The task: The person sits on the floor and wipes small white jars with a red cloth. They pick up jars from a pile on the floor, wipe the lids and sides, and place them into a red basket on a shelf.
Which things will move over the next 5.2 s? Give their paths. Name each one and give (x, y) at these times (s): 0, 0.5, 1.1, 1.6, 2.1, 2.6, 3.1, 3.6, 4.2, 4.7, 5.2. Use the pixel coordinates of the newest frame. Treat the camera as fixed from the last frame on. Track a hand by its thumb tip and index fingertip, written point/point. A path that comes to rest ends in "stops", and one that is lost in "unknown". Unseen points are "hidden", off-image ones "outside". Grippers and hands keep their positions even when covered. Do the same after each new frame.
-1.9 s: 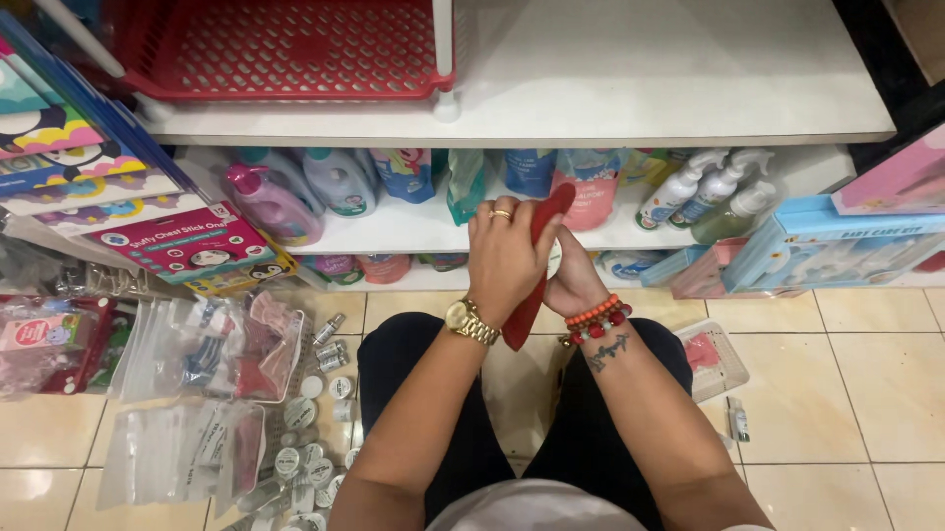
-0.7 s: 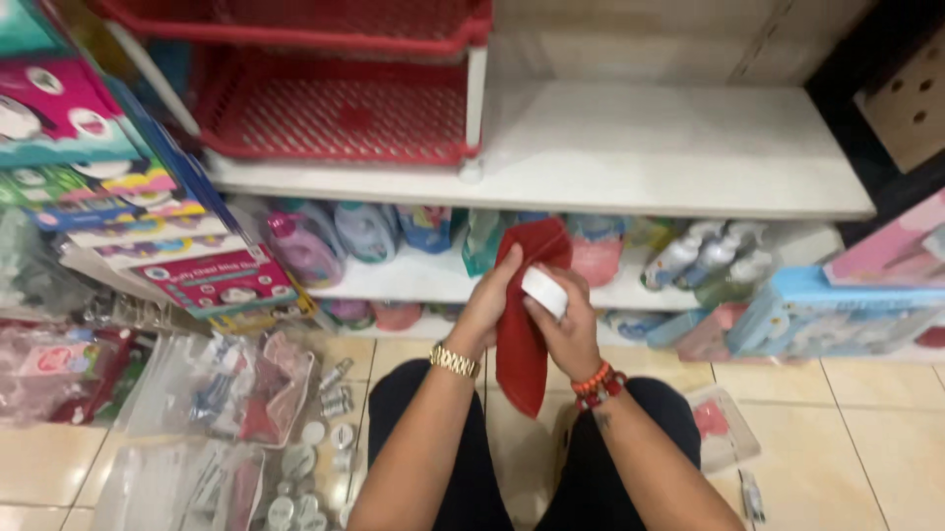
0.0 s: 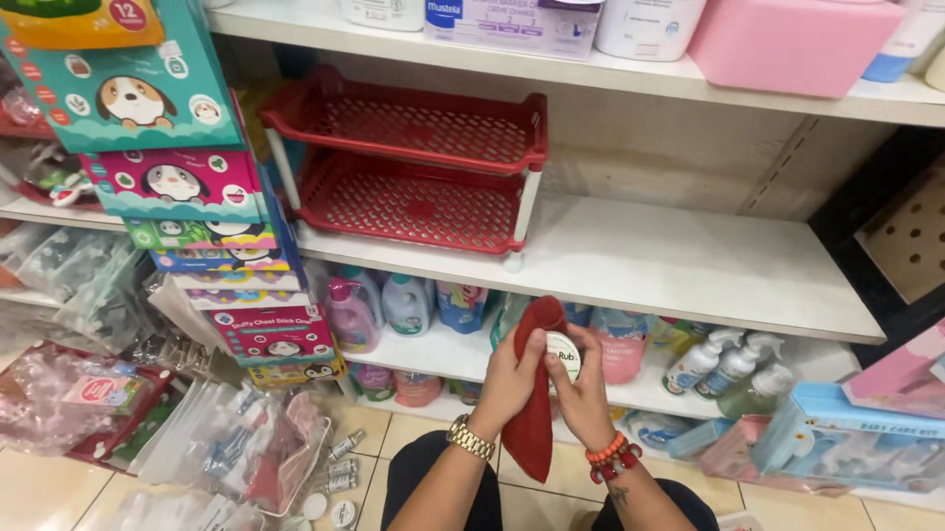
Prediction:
red cloth: (533, 398) (452, 360) (414, 373) (475, 407) (284, 290) (308, 278) (300, 278) (307, 278) (329, 297) outside outside
white Vapor Rub jar: (558, 357) (471, 324) (383, 249) (367, 203) (372, 202) (373, 195) (368, 181) (366, 177) (359, 187) stops
left hand: (538, 331)/(544, 333) (422, 289)/(436, 291) (362, 331)/(379, 337) (470, 352)/(475, 351) (341, 246)/(348, 207) (367, 238)/(375, 208) (357, 243)/(364, 209) (361, 242)/(367, 220) (334, 324)/(333, 284) outside/(354, 507) outside
right hand: (554, 356)/(569, 326) (471, 359)/(474, 289) (380, 286)/(390, 217) (355, 226)/(381, 179) (360, 222)/(383, 189) (386, 207)/(382, 197) (379, 200)/(377, 182) (374, 198)/(368, 181) (352, 261)/(340, 245) (313, 447)/(301, 441) (312, 496)/(306, 493)

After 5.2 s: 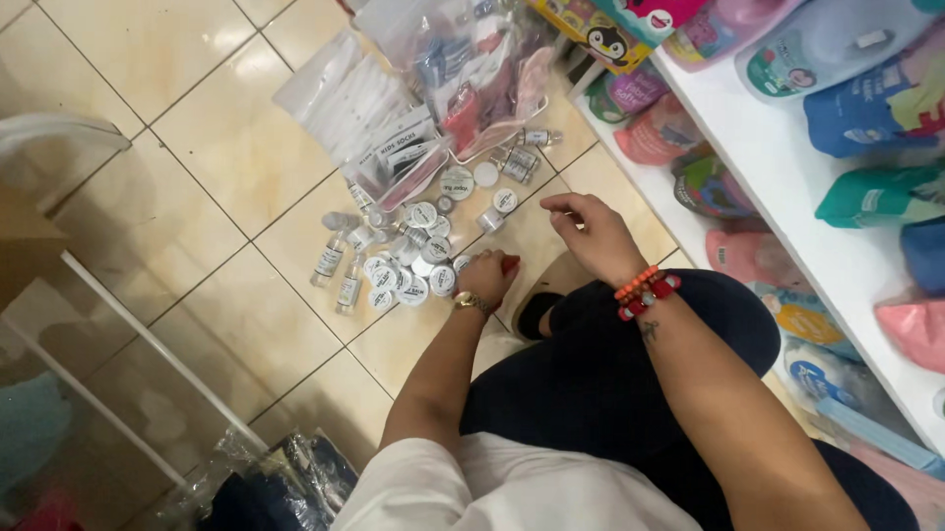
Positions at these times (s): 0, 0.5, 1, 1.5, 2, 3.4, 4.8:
red cloth: (509, 267) (503, 241) (500, 238) (497, 237) (520, 262) outside outside
white Vapor Rub jar: (456, 183) (456, 183) (473, 179) (497, 173) (532, 166) hidden outside
left hand: (517, 269)/(504, 262) (489, 194)/(461, 169) (483, 195)/(445, 163) (474, 200)/(446, 174) (547, 199)/(537, 138) outside outside
right hand: (556, 216)/(546, 202) (543, 228)/(535, 208) (529, 234)/(521, 214) (532, 229)/(523, 210) (692, 206)/(684, 180) outside outside

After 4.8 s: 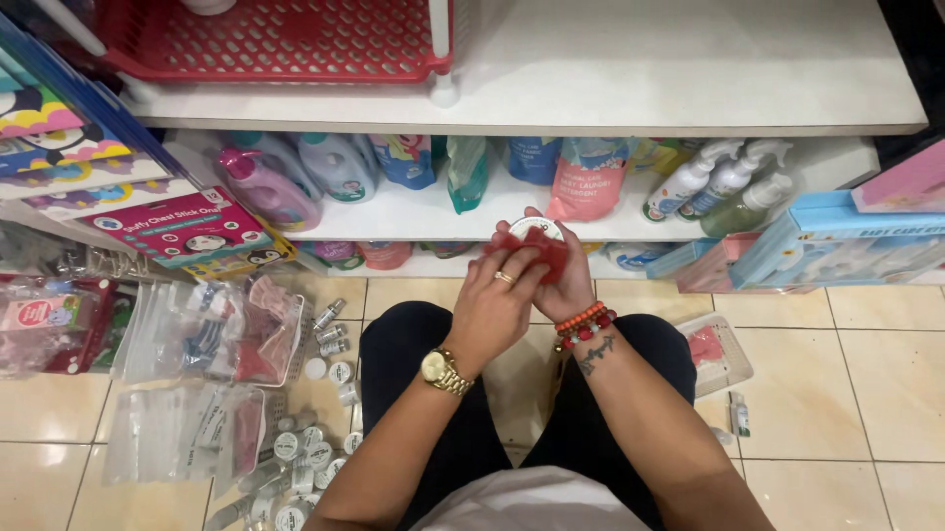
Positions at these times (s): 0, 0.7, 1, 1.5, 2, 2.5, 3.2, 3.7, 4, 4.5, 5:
red cloth: (537, 260) (519, 238) (540, 259) (482, 266) (531, 251) (525, 250) (508, 255) (519, 234) (547, 272) (540, 262) (516, 250)
white Vapor Rub jar: (536, 236) (540, 261) (532, 248) (528, 258) (541, 269) (538, 272) (534, 243) (540, 260) (548, 247) (537, 245) (546, 265)
left hand: (533, 286)/(545, 266) (510, 273)/(524, 248) (542, 296)/(561, 274) (480, 255)/(486, 226) (520, 278)/(537, 257) (521, 284)/(536, 258) (522, 266)/(508, 226) (523, 253)/(522, 228) (539, 296)/(552, 278) (543, 286)/(560, 267) (531, 265)/(544, 248)
right hand: (556, 223)/(522, 210) (551, 230)/(525, 220) (550, 235)/(524, 223) (512, 269)/(527, 228) (515, 268)/(524, 245) (513, 267)/(521, 246) (533, 247)/(536, 230) (558, 238)/(530, 229) (571, 232)/(539, 217) (565, 233)/(529, 220) (552, 231)/(520, 223)

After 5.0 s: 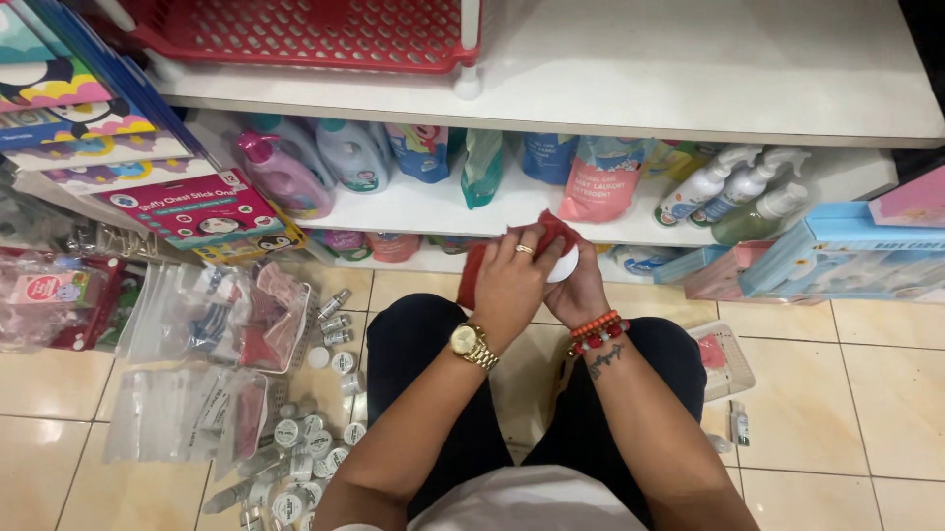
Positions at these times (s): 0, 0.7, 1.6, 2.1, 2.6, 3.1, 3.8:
red cloth: (532, 243) (530, 245) (532, 257) (521, 259) (530, 239) (515, 254) (544, 239)
white Vapor Rub jar: (560, 261) (561, 260) (549, 243) (555, 249) (555, 257) (549, 246) (569, 257)
left hand: (547, 259)/(560, 242) (557, 261)/(566, 244) (566, 270)/(571, 255) (530, 279)/(539, 265) (533, 259)/(547, 242) (543, 263)/(523, 223) (566, 257)/(569, 228)
right hand: (567, 226)/(536, 218) (572, 227)/(542, 216) (567, 229)/(538, 216) (572, 228)/(545, 212) (573, 219)/(537, 214) (593, 214)/(539, 223) (577, 217)/(549, 210)

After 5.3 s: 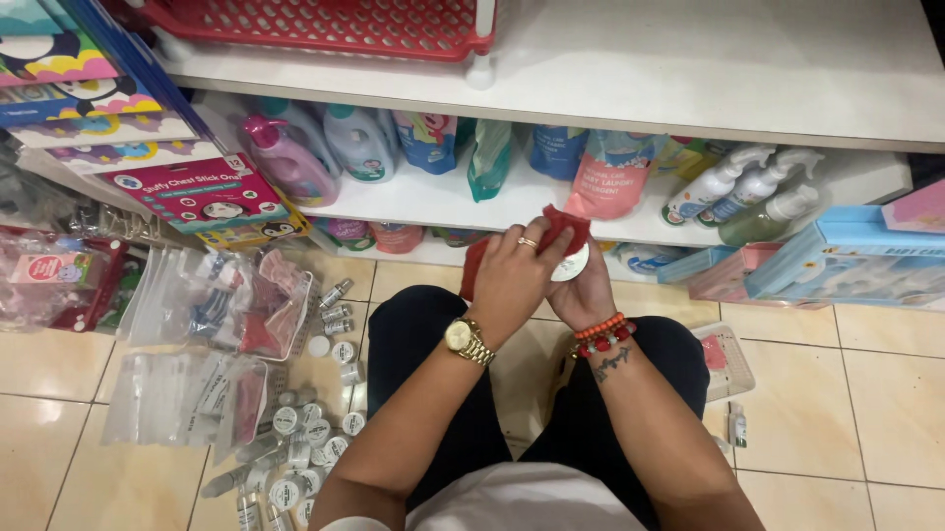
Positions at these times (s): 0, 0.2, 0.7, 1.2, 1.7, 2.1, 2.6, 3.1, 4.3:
red cloth: (549, 236) (564, 260) (518, 245) (540, 244) (555, 238) (524, 285) (547, 260) (549, 236) (526, 234)
white Vapor Rub jar: (569, 261) (555, 239) (560, 248) (556, 254) (553, 252) (551, 250) (556, 235) (565, 252) (557, 239)
left hand: (557, 258)/(567, 235) (572, 279)/(586, 261) (522, 253)/(525, 228) (552, 231)/(543, 215) (567, 258)/(566, 233) (530, 225)/(533, 215) (560, 283)/(565, 259) (567, 258)/(570, 231) (544, 255)/(543, 228)
right hand: (583, 222)/(553, 209) (586, 228)/(555, 211) (551, 255)/(561, 214) (541, 256)/(557, 230) (542, 257)/(551, 243) (545, 249)/(554, 226) (588, 231)/(553, 224) (580, 228)/(560, 214) (581, 226)/(565, 206)

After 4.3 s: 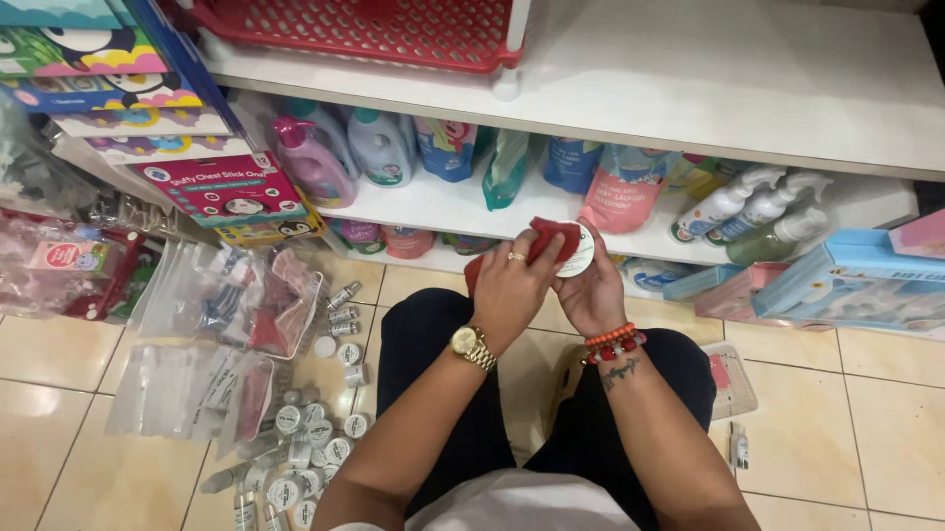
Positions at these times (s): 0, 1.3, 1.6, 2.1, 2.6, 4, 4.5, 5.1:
red cloth: (543, 242) (554, 292) (548, 284) (516, 319) (323, 356) outside (365, 520) (364, 509)
white Vapor Rub jar: (571, 249) (410, 5) (417, 13) (405, 28) hidden hidden hidden hidden
left hand: (559, 263)/(560, 237) (566, 305)/(573, 284) (559, 298)/(564, 277) (507, 271)/(524, 262) (273, 330)/(294, 333) (324, 496)/(316, 483) (352, 500)/(358, 500) (348, 489)/(354, 490)
right hand: (595, 237)/(581, 218) (409, 4)/outside (421, 3)/outside outside (278, 235)/(254, 192) (297, 387)/(280, 374) (304, 362)/(279, 359) (299, 354)/(276, 346)

